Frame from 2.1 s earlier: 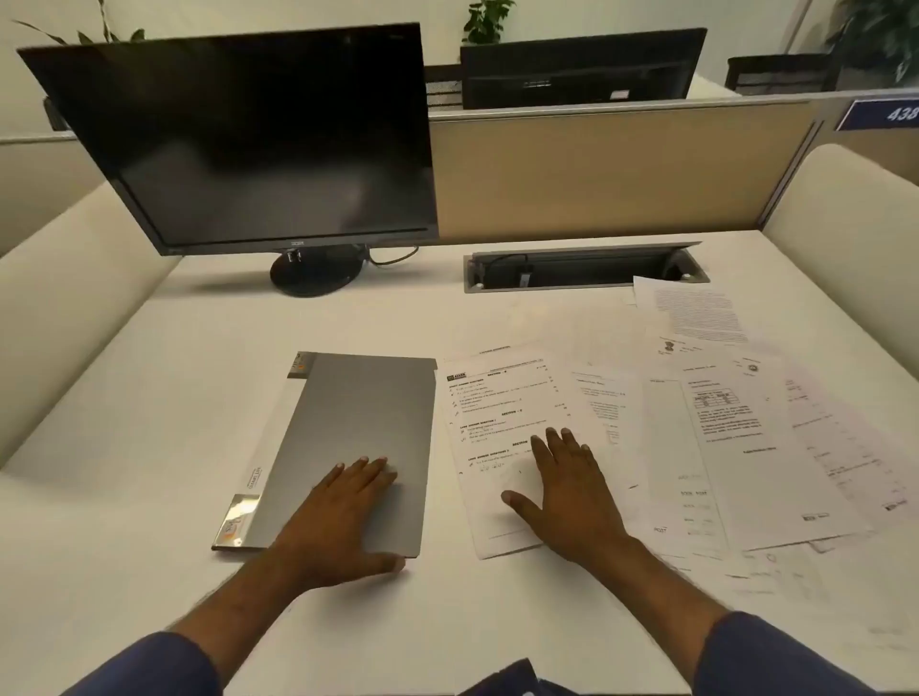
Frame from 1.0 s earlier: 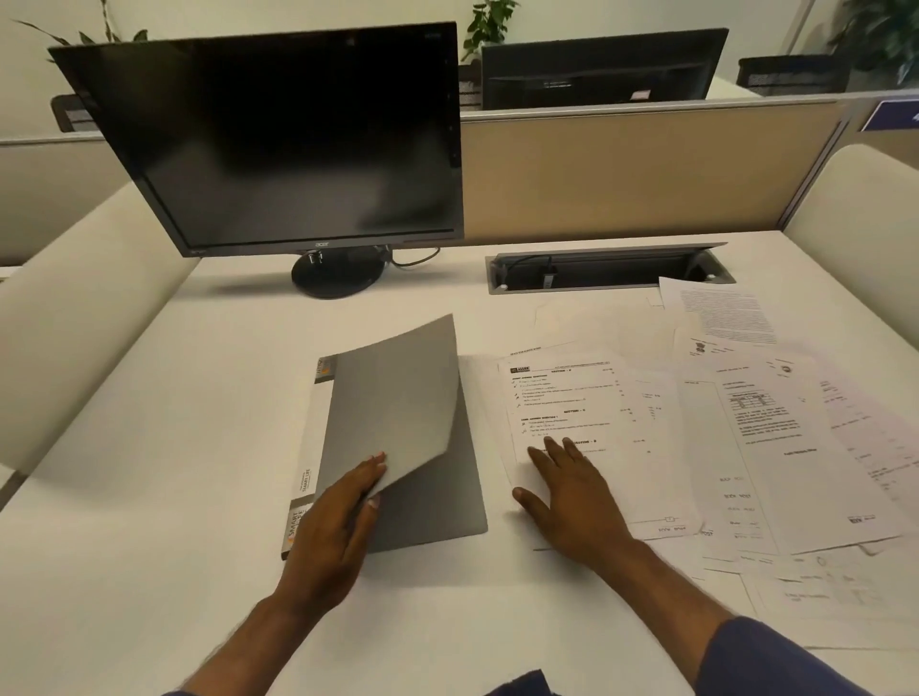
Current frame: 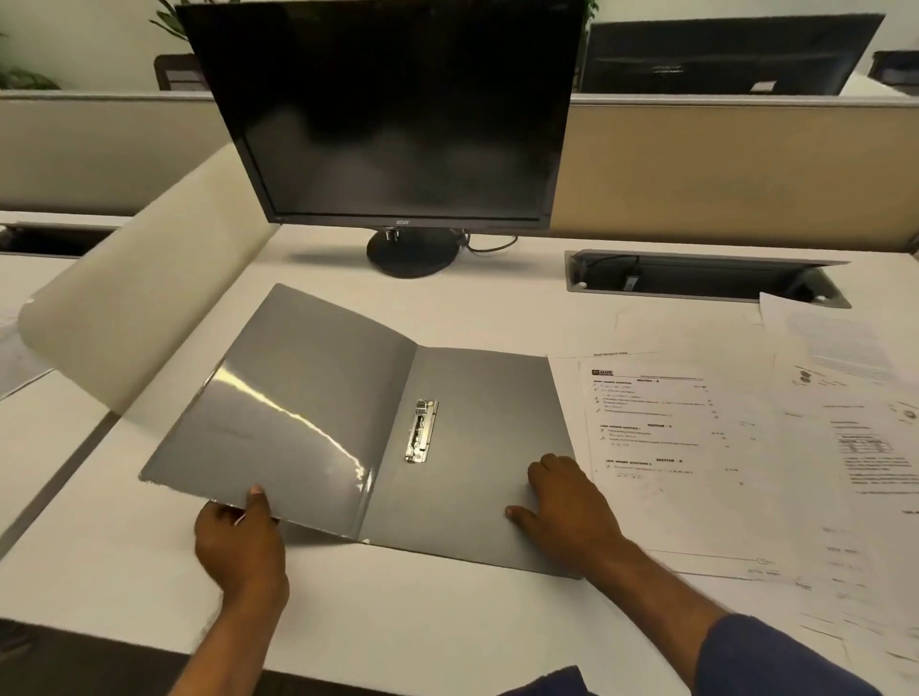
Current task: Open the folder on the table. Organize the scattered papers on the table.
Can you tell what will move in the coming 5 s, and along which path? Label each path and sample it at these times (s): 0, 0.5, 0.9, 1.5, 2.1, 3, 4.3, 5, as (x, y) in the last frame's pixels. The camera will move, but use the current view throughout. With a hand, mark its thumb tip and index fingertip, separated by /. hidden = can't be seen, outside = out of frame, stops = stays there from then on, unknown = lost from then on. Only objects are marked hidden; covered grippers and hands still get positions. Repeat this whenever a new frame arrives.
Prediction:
grey clip folder: (388, 442) (363, 440) (371, 440) (384, 436) (385, 438) (386, 438) (389, 438) (381, 435)
left hand: (257, 489)/(244, 489) (354, 490)/(339, 449) (383, 478)/(358, 432) (392, 482)/(383, 436) (396, 481)/(384, 437) (395, 483)/(384, 438) (392, 481)/(386, 441) (599, 482)/(588, 446)
right hand: (508, 501)/(530, 481) (495, 485)/(509, 445) (547, 454)/(589, 421) (447, 429)/(452, 398) (395, 441)/(417, 417) (411, 394)/(421, 410) (454, 429)/(475, 384) (726, 464)/(755, 445)

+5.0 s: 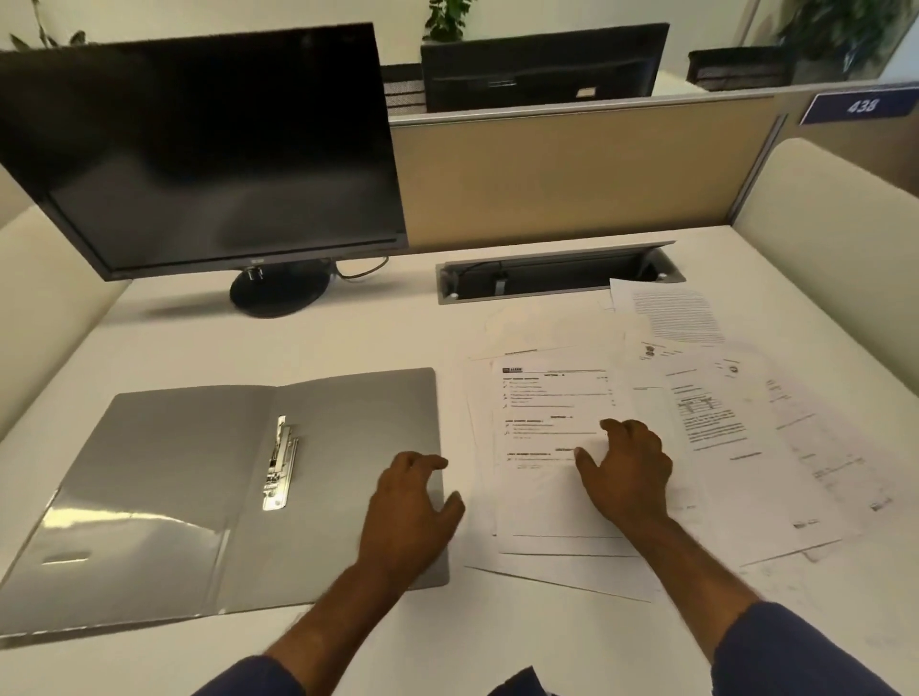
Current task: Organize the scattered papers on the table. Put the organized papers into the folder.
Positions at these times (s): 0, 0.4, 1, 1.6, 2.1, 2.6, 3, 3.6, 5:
stack of printed papers: (563, 448) (563, 454) (567, 473) (531, 435) (515, 306) (581, 382) (616, 469) (617, 462) (699, 357)
cream printed sheet: (553, 330) (553, 330) (553, 330) (559, 311) (661, 314) (726, 324) (841, 342) stops
left hand: (456, 496)/(446, 461) (527, 477)/(466, 449) (542, 506)/(473, 474) (477, 451)/(470, 437) (453, 348)/(444, 334) (525, 401)/(523, 386) (570, 490)/(541, 468) (583, 474)/(571, 450) (656, 380)/(634, 349)
right hand: (580, 450)/(605, 426) (591, 478)/(619, 434) (627, 473)/(681, 444) (651, 453)/(686, 445) (654, 438)/(686, 447) (723, 382)/(678, 409) (675, 466)/(693, 445) (668, 466)/(670, 445) (751, 358)/(758, 336)

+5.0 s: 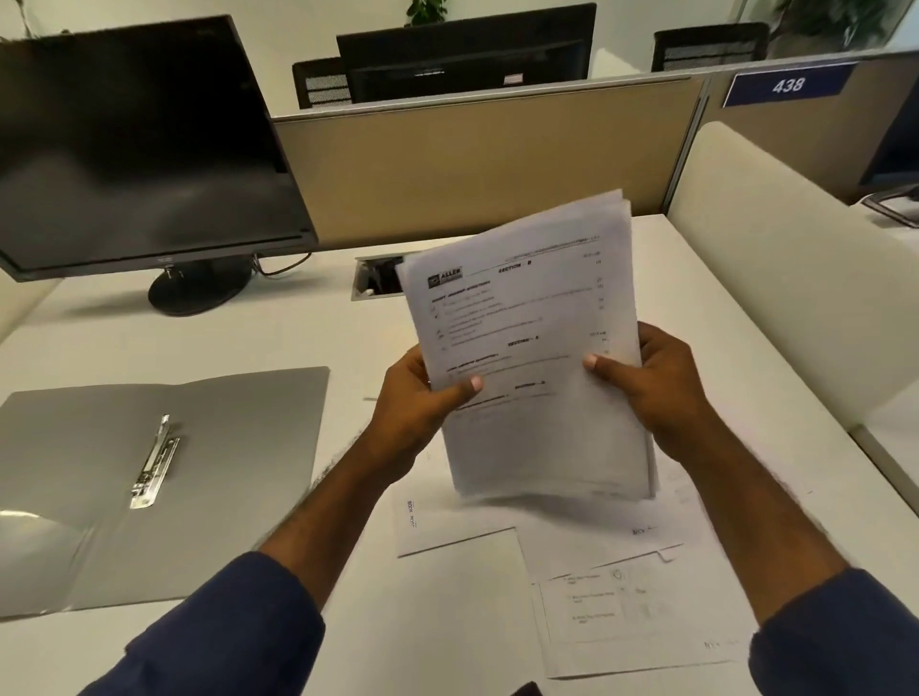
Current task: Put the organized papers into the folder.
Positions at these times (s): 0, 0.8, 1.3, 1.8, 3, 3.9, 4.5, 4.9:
stack of printed papers: (534, 356) (568, 465) (567, 469) (562, 454) (625, 395) (626, 439) (549, 452) (522, 479)
pale pink printed sheet: hidden hidden hidden hidden (480, 471) (449, 405) (424, 472) hidden
left hand: (479, 381)/(468, 348) (520, 441)/(482, 408) (508, 463)/(489, 425) (500, 437)/(457, 408) (500, 434)/(452, 386) (414, 382)/(402, 366) (429, 463)/(448, 451) (466, 460)/(467, 433)
right hand: (584, 357)/(594, 334) (597, 453)/(625, 429) (581, 455)/(593, 447) (604, 440)/(595, 411) (677, 390)/(669, 370) (671, 441)/(666, 418) (593, 453)/(591, 437) (566, 470)/(557, 441)

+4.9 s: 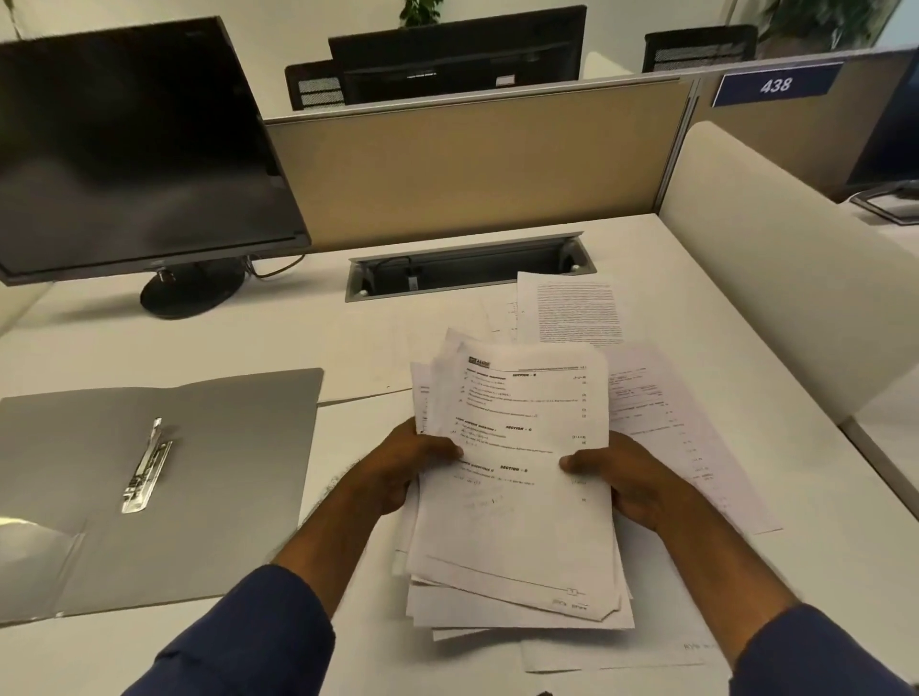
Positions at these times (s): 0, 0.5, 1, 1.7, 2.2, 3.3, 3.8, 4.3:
stack of printed papers: (517, 476) (525, 350) (533, 346) (546, 356) (649, 419) (598, 460) (583, 465) (575, 416)
left hand: (460, 458)/(462, 432) (457, 382)/(459, 334) (470, 366)/(464, 310) (496, 381)/(490, 361) (498, 463)/(467, 419) (543, 467)/(526, 461) (541, 460)/(529, 449) (516, 439)/(515, 397)
right hand: (560, 467)/(551, 438) (590, 354)/(585, 317) (596, 352)/(604, 305) (583, 385)/(600, 362) (677, 424)/(689, 403) (625, 458)/(656, 440) (608, 461)/(625, 440) (614, 410)/(624, 391)

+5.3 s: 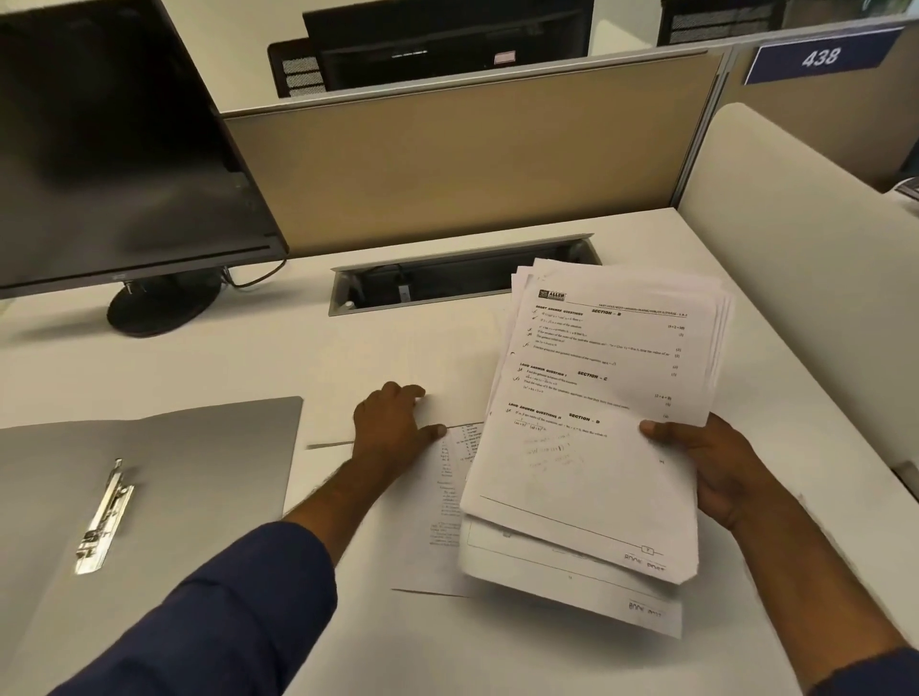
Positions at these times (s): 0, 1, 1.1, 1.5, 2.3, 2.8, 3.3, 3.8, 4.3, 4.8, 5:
stack of printed papers: (600, 419) (615, 414) (613, 419) (577, 437) (548, 464) (549, 467) (548, 471) (487, 465) (375, 389) (475, 419) (502, 474)
cream printed sheet: (402, 376) (436, 413) (429, 453) (432, 448) (446, 391) (460, 380) (442, 408) hidden hidden hidden hidden
white sheet with dense text: (573, 309) (573, 309) (573, 309) (573, 309) (573, 309) (573, 309) (573, 309) (573, 309) (598, 389) hidden hidden
left hand: (444, 422)/(420, 390) (382, 401)/(393, 397) (387, 431)/(392, 429) (420, 456)/(402, 439) (466, 437)/(424, 419) (486, 427)/(461, 414) (466, 448)/(466, 440) (433, 443)/(432, 419) (312, 377)/(305, 355) (405, 420)/(408, 395) (441, 463)/(438, 445)
right hand: (643, 431)/(635, 402) (660, 431)/(653, 400) (658, 434)/(651, 404) (620, 444)/(612, 416) (587, 461)/(587, 433) (587, 463)/(587, 435) (586, 469)/(582, 440) (586, 439)/(588, 436) (573, 474)/(594, 449) (595, 498)/(586, 496) (652, 496)/(642, 484)

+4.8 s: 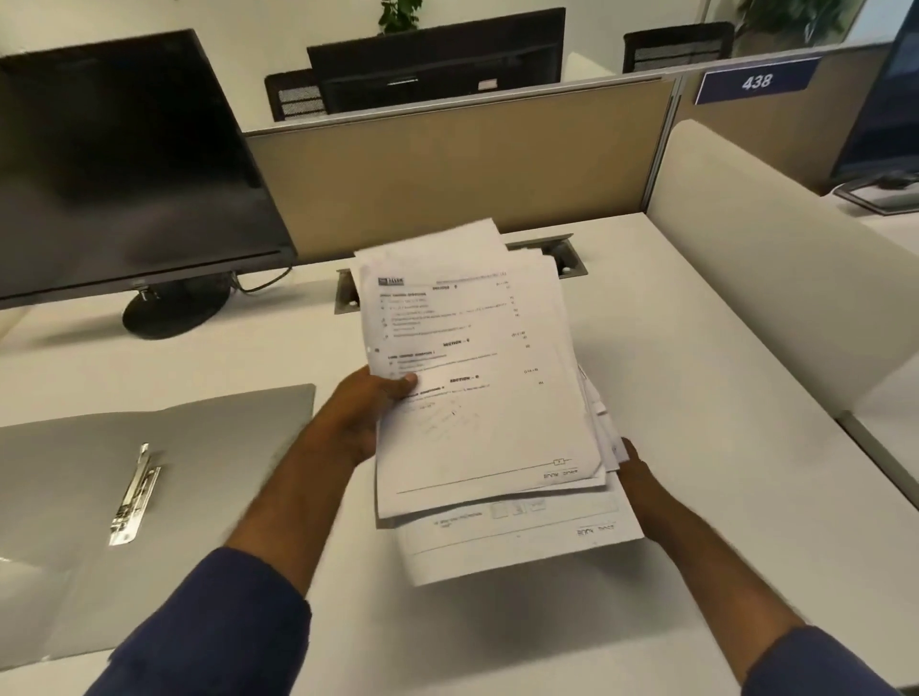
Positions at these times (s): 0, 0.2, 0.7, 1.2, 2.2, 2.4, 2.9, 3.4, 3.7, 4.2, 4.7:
stack of printed papers: (477, 385) (502, 437) (515, 455) (519, 459) (520, 467) (519, 474) (501, 461) (476, 366) (455, 342) (449, 352) (462, 375)
left hand: (416, 386)/(417, 368) (447, 428)/(443, 416) (475, 431)/(456, 429) (477, 438)/(465, 433) (467, 416)/(461, 418) (463, 436)/(462, 440) (442, 450)/(429, 423) (405, 384)/(399, 344) (375, 376)/(371, 331) (383, 366)/(375, 321) (397, 382)/(388, 335)
right hand: (583, 449)/(576, 452) (632, 446)/(624, 438) (557, 463)/(600, 452) (561, 477)/(597, 445) (561, 486)/(596, 445) (562, 492)/(592, 450) (561, 470)/(583, 423) (535, 365)/(536, 333) (511, 346)/(517, 316) (500, 351)/(510, 314) (522, 374)/(537, 335)

